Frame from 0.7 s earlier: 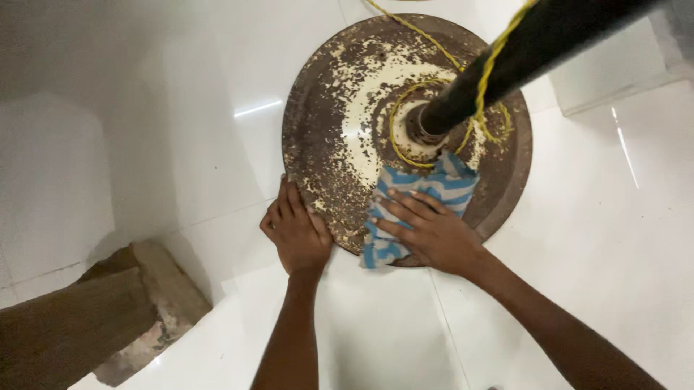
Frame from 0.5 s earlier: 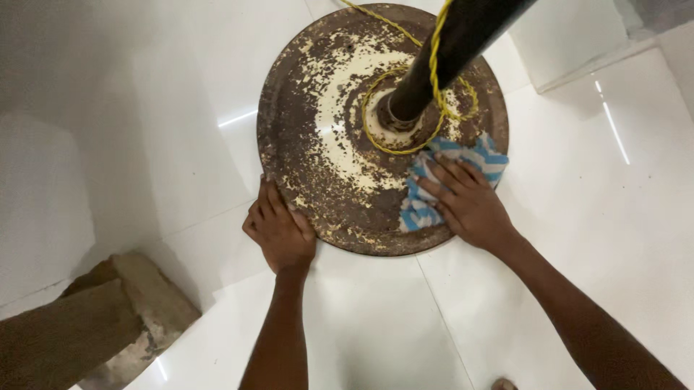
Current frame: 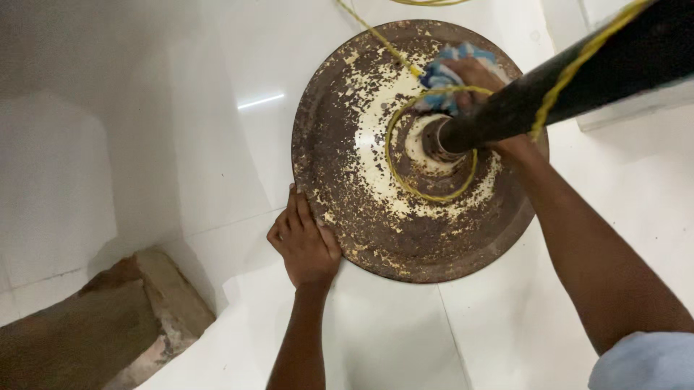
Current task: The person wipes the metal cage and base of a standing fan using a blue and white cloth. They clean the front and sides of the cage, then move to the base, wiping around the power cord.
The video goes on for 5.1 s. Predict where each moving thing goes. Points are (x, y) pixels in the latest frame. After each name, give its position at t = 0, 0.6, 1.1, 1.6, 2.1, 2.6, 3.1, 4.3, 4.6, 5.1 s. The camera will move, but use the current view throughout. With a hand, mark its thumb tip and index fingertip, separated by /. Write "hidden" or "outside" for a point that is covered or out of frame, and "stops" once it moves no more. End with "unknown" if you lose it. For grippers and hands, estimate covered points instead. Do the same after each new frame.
blue and white striped cloth: (453, 76) (487, 194) (386, 160) (383, 116) (468, 195) (441, 78) (525, 135) (405, 249) (444, 253) outside
left hand: (321, 226)/(300, 192) (309, 226)/(288, 192) (319, 222)/(297, 187) (323, 220)/(303, 184) (314, 210)/(293, 178) (328, 213)/(308, 178) (318, 211)/(297, 177) (313, 193)/(295, 165) (298, 203)/(282, 169) (433, 101)/(377, 65)
right hand: (455, 101)/(450, 77) (473, 190)/(487, 165) (353, 174)/(345, 146) (363, 117)/(359, 89) (442, 210)/(431, 185) (448, 92)/(440, 56) (501, 105)/(512, 84) (385, 260)/(358, 250) (430, 271)/(400, 257) outside

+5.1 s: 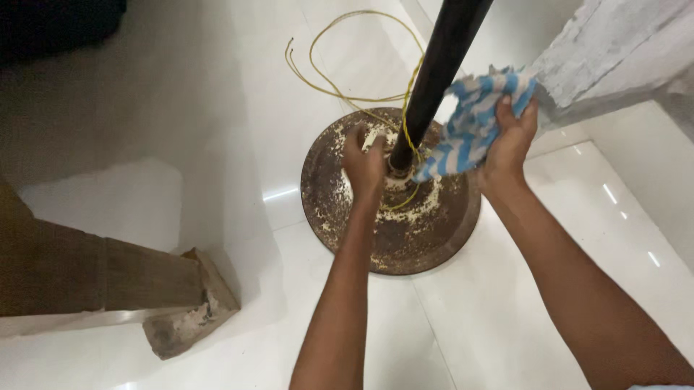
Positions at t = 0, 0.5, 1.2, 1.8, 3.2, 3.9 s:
blue and white striped cloth: (477, 121) (483, 83) (534, 59) (501, 84) (489, 103) (436, 209)
left hand: (382, 134)/(360, 122) (530, 54)/(500, 17) (556, 50)/(517, 72) (503, 85)/(453, 53) (494, 102)/(454, 83) (458, 121)/(437, 105)
right hand: (501, 99)/(503, 83) (470, 98)/(499, 61) (517, 60)/(512, 45) (484, 74)/(503, 45) (487, 111)/(516, 53) (421, 182)/(427, 158)

